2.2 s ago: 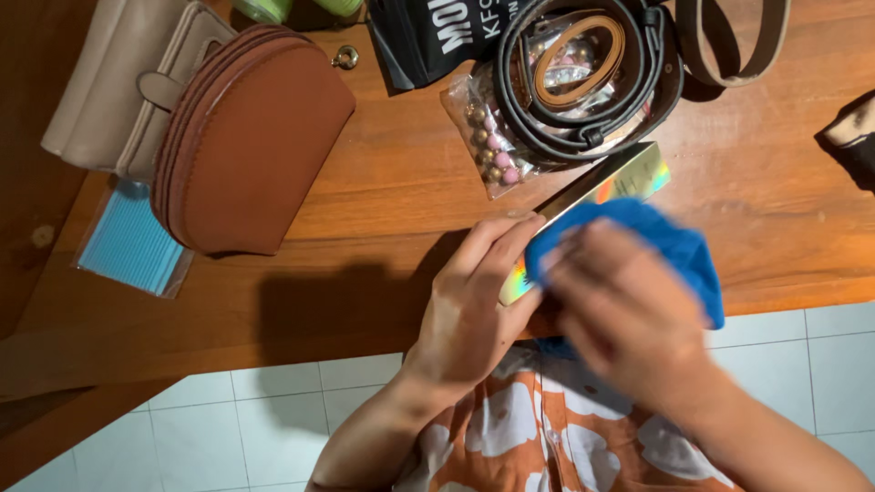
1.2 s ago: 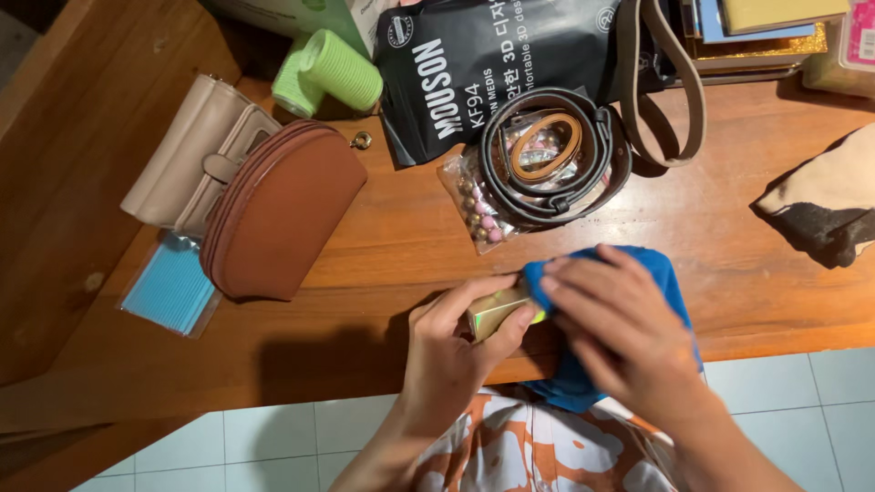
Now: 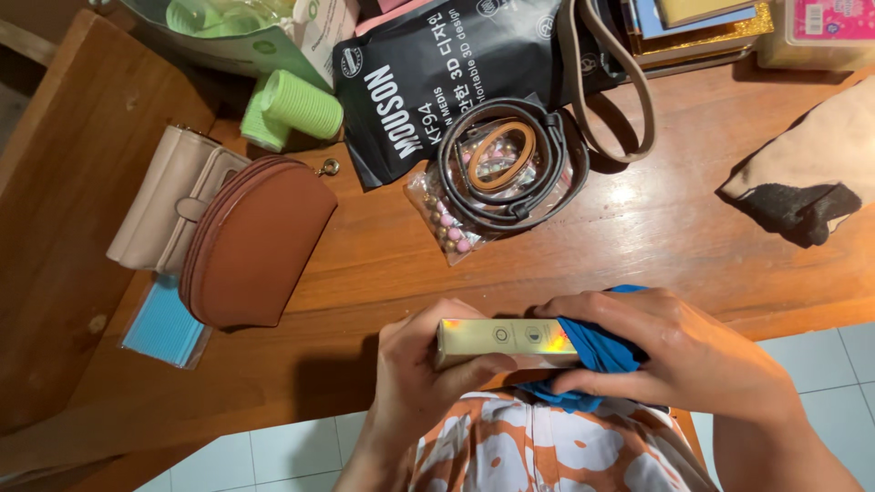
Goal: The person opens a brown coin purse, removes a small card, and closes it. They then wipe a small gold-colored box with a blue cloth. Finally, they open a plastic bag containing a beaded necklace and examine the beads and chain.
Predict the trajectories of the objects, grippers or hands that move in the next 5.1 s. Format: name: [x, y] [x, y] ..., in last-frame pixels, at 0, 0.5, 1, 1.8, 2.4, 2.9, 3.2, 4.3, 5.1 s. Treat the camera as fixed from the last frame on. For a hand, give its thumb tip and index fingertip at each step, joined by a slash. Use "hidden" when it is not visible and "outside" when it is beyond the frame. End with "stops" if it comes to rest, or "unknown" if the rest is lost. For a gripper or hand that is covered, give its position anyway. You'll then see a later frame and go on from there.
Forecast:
gold holographic box: [511, 342] [513, 335] [498, 290] [524, 325] [538, 365] [549, 346] [550, 355] [535, 341] [548, 334]
blue cloth: [599, 350] [603, 354] [584, 351] [629, 319] [627, 355] [619, 357] [625, 349] [611, 343] [610, 358]
left hand: [511, 355]/[490, 334] [513, 349]/[491, 324] [503, 314]/[496, 275] [527, 311]/[541, 280] [567, 383]/[565, 322] [575, 368]/[561, 362] [567, 390]/[549, 391] [546, 373]/[543, 331] [553, 370]/[552, 332]
right hand: [566, 391]/[550, 317] [574, 372]/[570, 314] [549, 355]/[562, 283] [663, 210]/[688, 183] [549, 307]/[558, 295] [651, 303]/[610, 293] [634, 332]/[621, 302] [580, 371]/[579, 298] [583, 349]/[598, 282]

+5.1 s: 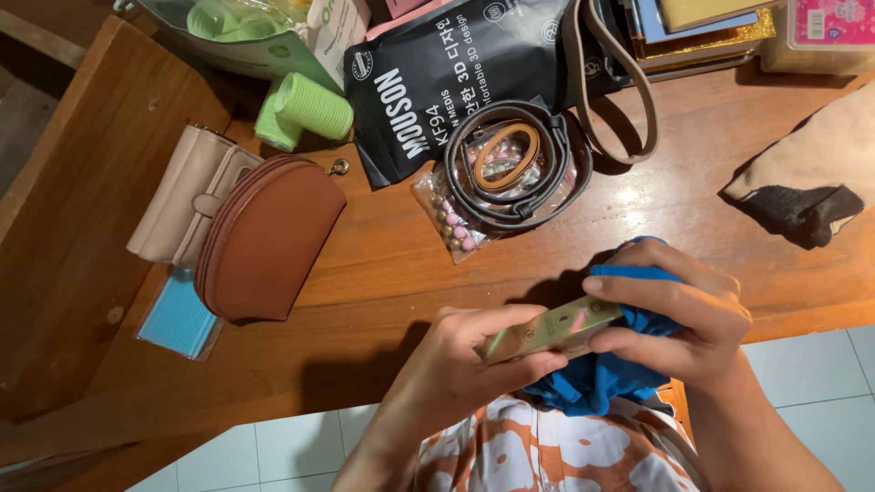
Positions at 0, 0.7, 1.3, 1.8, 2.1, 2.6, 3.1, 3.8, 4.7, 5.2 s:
gold holographic box: [554, 331] [543, 316] [559, 325] [570, 342] [560, 367] [566, 317] [569, 362] [563, 321] [565, 313] [515, 292]
left hand: [558, 366]/[558, 330] [551, 349]/[544, 301] [564, 365]/[550, 312] [567, 347]/[572, 333] [556, 336]/[571, 368] [587, 358]/[557, 279] [592, 355]/[575, 373] [592, 353]/[574, 297] [581, 362]/[559, 281] [507, 318]/[474, 257]
right hand: [588, 346]/[604, 280] [572, 286]/[587, 252] [630, 252]/[618, 258] [634, 252]/[606, 254] [631, 315]/[605, 267] [646, 258]/[599, 252] [635, 290]/[597, 265] [656, 261]/[592, 262] [643, 231]/[606, 252] [580, 339]/[595, 257]

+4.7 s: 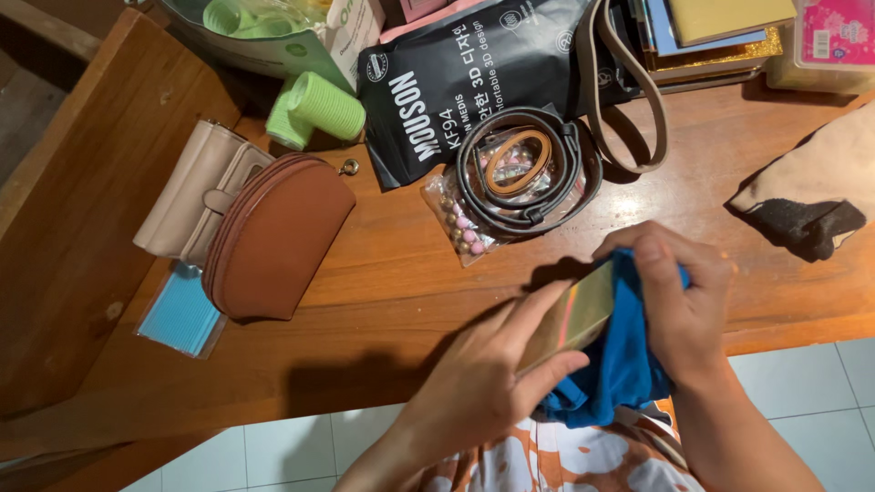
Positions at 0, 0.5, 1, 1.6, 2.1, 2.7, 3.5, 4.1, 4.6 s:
gold holographic box: [567, 318] [519, 296] [496, 293] [493, 292] [488, 299] [589, 299] [629, 291] [526, 237] [569, 245]
blue cloth: [622, 348] [618, 359] [603, 360] [600, 362] [595, 356] [630, 343] [665, 329] [578, 345] [604, 331]
left hand: [583, 367]/[562, 286] [510, 322]/[480, 260] [503, 318]/[450, 241] [508, 321]/[462, 263] [499, 330]/[449, 278] [576, 359]/[538, 299] [608, 360]/[600, 349] [557, 300]/[540, 254] [587, 311]/[563, 285]
right hand: [646, 239]/[608, 259] [581, 344]/[598, 264] [539, 347]/[552, 273] [535, 345]/[544, 269] [552, 324]/[561, 259] [782, 235]/[659, 225] [794, 162]/[725, 184] [607, 298]/[565, 247] [613, 278]/[602, 190]

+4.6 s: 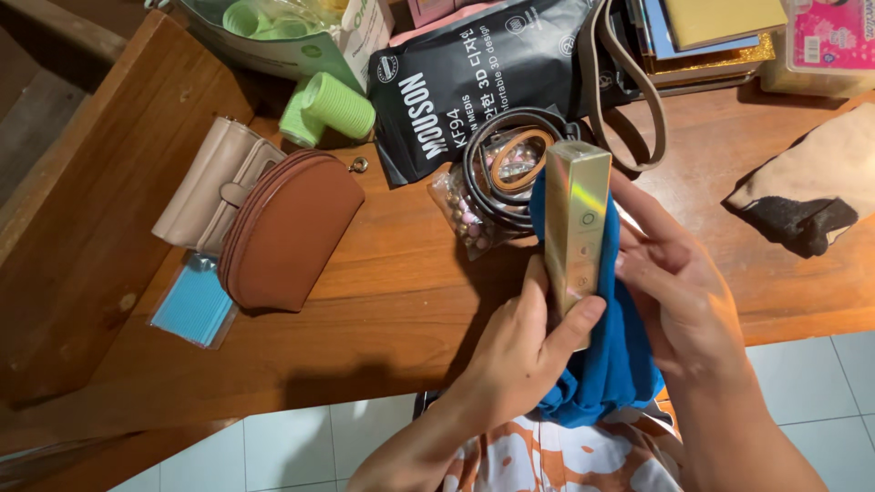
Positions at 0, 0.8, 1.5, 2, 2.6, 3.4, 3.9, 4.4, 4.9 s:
gold holographic box: [577, 239] [549, 221] [461, 176] [404, 132] [374, 121] [585, 256] [581, 252] [568, 236] [517, 198]
blue cloth: [608, 328] [589, 342] [581, 326] [580, 331] [587, 308] stops
left hand: [595, 301]/[571, 279] [593, 298]/[546, 278] [437, 130]/[459, 106] [435, 150]/[462, 147] [439, 156]/[396, 125] [571, 303]/[564, 259] [568, 295]/[564, 253] [561, 272]/[560, 235] [528, 233]/[508, 198]
right hand: [620, 270]/[609, 188] [556, 230]/[538, 185] [467, 213]/[463, 165] [464, 232]/[459, 215] [563, 149]/[531, 107] outside outside outside [569, 205]/[594, 167]

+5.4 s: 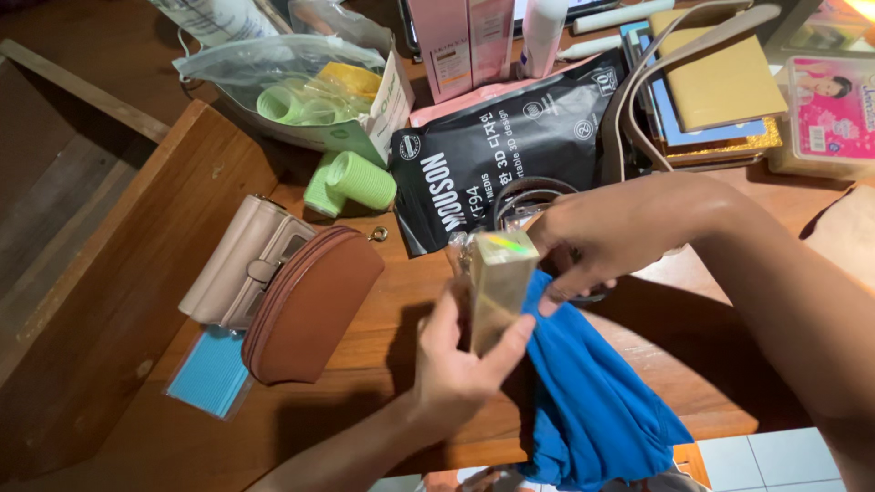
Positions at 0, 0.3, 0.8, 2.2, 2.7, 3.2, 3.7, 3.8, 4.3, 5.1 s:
gold holographic box: [499, 287] [486, 273] [458, 271] [493, 340] [483, 363] [485, 320] [485, 295] [480, 300] [501, 291] [492, 320]
blue cloth: [595, 396] [584, 393] [578, 382] [578, 386] [575, 388] [576, 389] [573, 382] [572, 382] [576, 371] [572, 365]
left hand: [525, 328]/[499, 286] [516, 306]/[488, 266] [495, 296]/[480, 266] [504, 299]/[517, 324] [496, 292]/[519, 333] [521, 307]/[517, 314] [507, 314]/[484, 271] [505, 316]/[484, 273] [506, 315]/[493, 281] [482, 299]/[494, 306]
right hand: [547, 318]/[555, 290] [532, 299]/[507, 278] [531, 292]/[565, 282] [480, 232]/[487, 233] [465, 258]/[488, 262] [463, 243]/[493, 253] [472, 217]/[546, 227] [464, 238]/[535, 237] [500, 195]/[545, 236] [514, 243]/[522, 278]

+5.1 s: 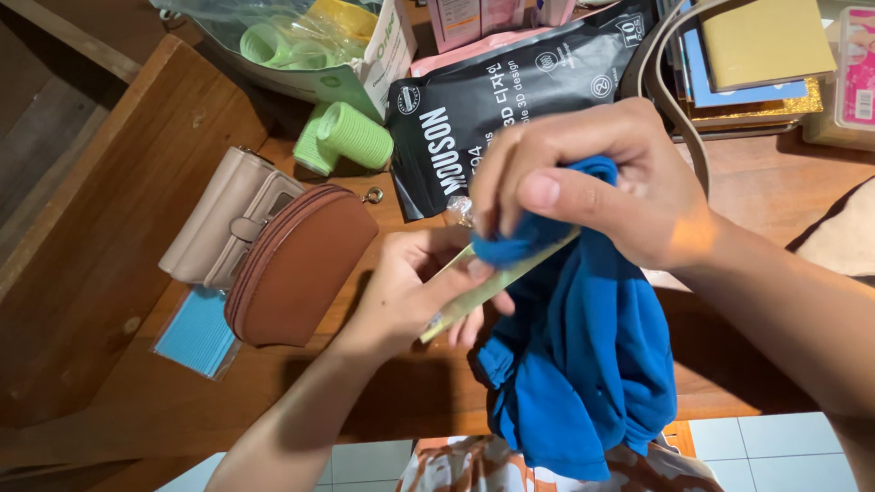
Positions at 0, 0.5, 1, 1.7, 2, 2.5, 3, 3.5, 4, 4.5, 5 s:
gold holographic box: [495, 284] [511, 308] [505, 315] [511, 309] [502, 315] [490, 324] [484, 323] [544, 281] [593, 353] [583, 332] [583, 332]
blue cloth: [581, 335] [581, 342] [587, 349] [586, 339] [584, 348] [582, 355] [579, 355] [590, 330] [610, 304] stops
left hand: [485, 261]/[497, 270] [494, 264]/[516, 311] [484, 264]/[511, 327] [476, 270]/[512, 302] [468, 255]/[509, 302] [459, 251]/[503, 288] [453, 249]/[503, 276] [509, 273]/[517, 313] [580, 384]/[533, 349] [573, 356]/[519, 343] [572, 356]/[520, 340]
right hand: [527, 192]/[532, 237] [555, 144]/[567, 228] [493, 234]/[545, 227] [526, 163]/[551, 207] [496, 237]/[532, 240] [489, 291]/[515, 268] [485, 276]/[512, 250] [558, 175]/[608, 178] [680, 73]/[662, 60] outside outside

